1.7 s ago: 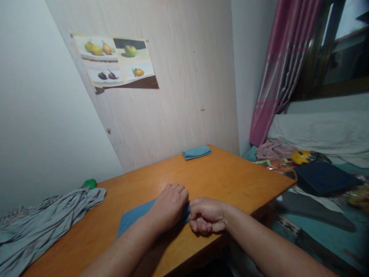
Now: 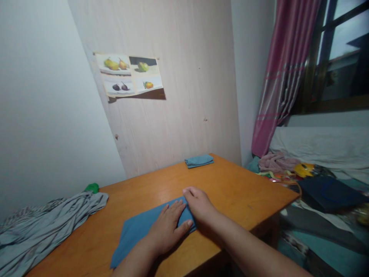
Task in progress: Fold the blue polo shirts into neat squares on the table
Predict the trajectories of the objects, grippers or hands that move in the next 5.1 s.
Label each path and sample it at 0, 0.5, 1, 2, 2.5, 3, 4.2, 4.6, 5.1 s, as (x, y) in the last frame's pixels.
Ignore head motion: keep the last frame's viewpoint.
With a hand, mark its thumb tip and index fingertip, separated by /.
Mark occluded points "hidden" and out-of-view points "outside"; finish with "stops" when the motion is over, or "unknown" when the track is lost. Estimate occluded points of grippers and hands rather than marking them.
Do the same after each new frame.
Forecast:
blue polo shirt: (151, 222) (142, 228) (163, 224) (161, 229) (165, 225) (158, 230) (157, 230) stops
left hand: (192, 224)/(189, 205) (173, 215)/(178, 207) (163, 231)/(154, 215) (148, 235)/(140, 223) (120, 232)/(120, 247) (125, 245)/(120, 248) (118, 265)/(129, 258) (119, 269)/(126, 267) (129, 247)/(127, 257)
right hand: (183, 190)/(183, 199) (167, 210)/(173, 203) (169, 219)/(178, 203) (170, 220)/(179, 202) (183, 207)/(188, 203) (183, 213)/(188, 207) (194, 229)/(181, 216) (193, 227)/(181, 218) (180, 221)/(177, 211)

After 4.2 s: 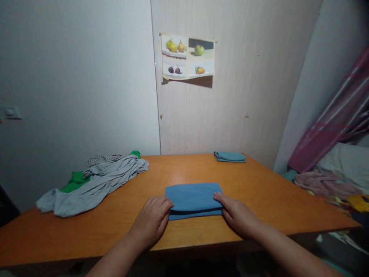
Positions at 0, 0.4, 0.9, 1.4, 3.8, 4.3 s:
left hand: (168, 211)/(174, 210) (167, 215)/(171, 216) (177, 203)/(173, 209) (199, 201)/(194, 189) (172, 202)/(166, 202) (173, 197)/(172, 200)
right hand: (224, 211)/(213, 197) (224, 208)/(213, 198) (217, 199)/(212, 191) (198, 196)/(202, 185) (217, 201)/(221, 200) (216, 197)/(219, 198)

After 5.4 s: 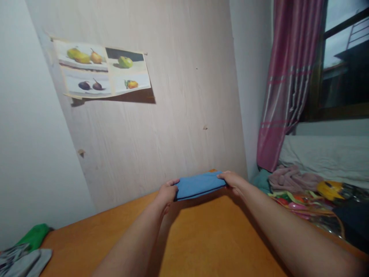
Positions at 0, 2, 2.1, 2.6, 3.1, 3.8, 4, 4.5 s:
blue polo shirt: (200, 185) (201, 177) (201, 177) (203, 178) stops
left hand: (178, 189)/(180, 181) (187, 182)/(182, 178) (186, 182)/(182, 179) (179, 179)/(181, 181) (179, 181)/(181, 180) (176, 185)/(175, 183) (177, 184)/(176, 182) (183, 177)/(183, 175)
right hand: (216, 176)/(219, 177) (218, 172)/(219, 169) (219, 172)/(220, 171) (221, 171)/(221, 172) (220, 174)/(220, 171) (223, 175)/(223, 172) stops

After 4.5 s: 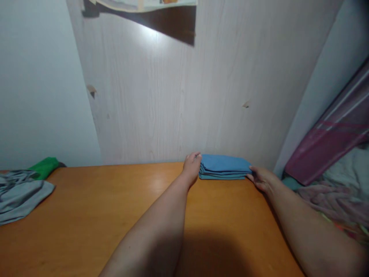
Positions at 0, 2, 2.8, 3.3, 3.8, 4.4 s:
blue polo shirt: (225, 165) (214, 151) (94, 273) hidden hidden outside
right hand: (248, 168)/(249, 166) (231, 145)/(231, 141) outside unknown

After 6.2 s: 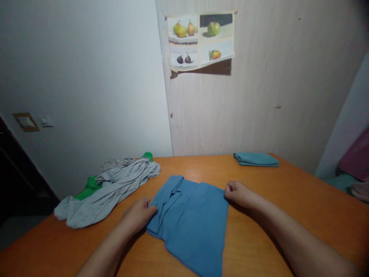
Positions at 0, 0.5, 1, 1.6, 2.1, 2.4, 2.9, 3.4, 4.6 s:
blue polo shirt: (191, 221) (200, 220) (198, 222) (190, 216) (202, 217) (203, 218) (205, 222) (200, 199) (203, 219)
left hand: (157, 210)/(151, 214) (171, 201)/(163, 207) (187, 202)/(179, 196) (160, 193)/(159, 193) (153, 192)/(154, 196) (146, 208)/(142, 196) (137, 232)/(134, 207) (139, 186)/(143, 178) (149, 195)/(146, 186)
right hand: (228, 196)/(229, 196) (227, 183)/(228, 185) (198, 202)/(204, 192) (219, 189)/(220, 190) (266, 197)/(265, 198) (272, 213)/(261, 194) (292, 243)/(279, 222) (280, 184)/(276, 178) (268, 197)/(269, 197)

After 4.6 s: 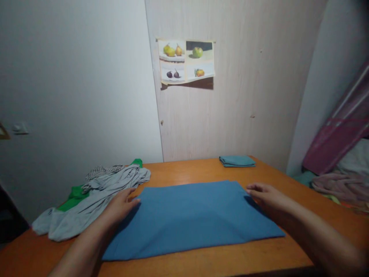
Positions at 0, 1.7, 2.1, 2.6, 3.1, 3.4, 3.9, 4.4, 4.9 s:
blue polo shirt: (193, 217) (193, 194) (194, 193) (193, 194) (193, 187) (193, 183) (193, 180) (194, 195) (195, 195)
left hand: (141, 200)/(138, 191) (137, 208)/(143, 208) (140, 213)/(150, 205) unknown

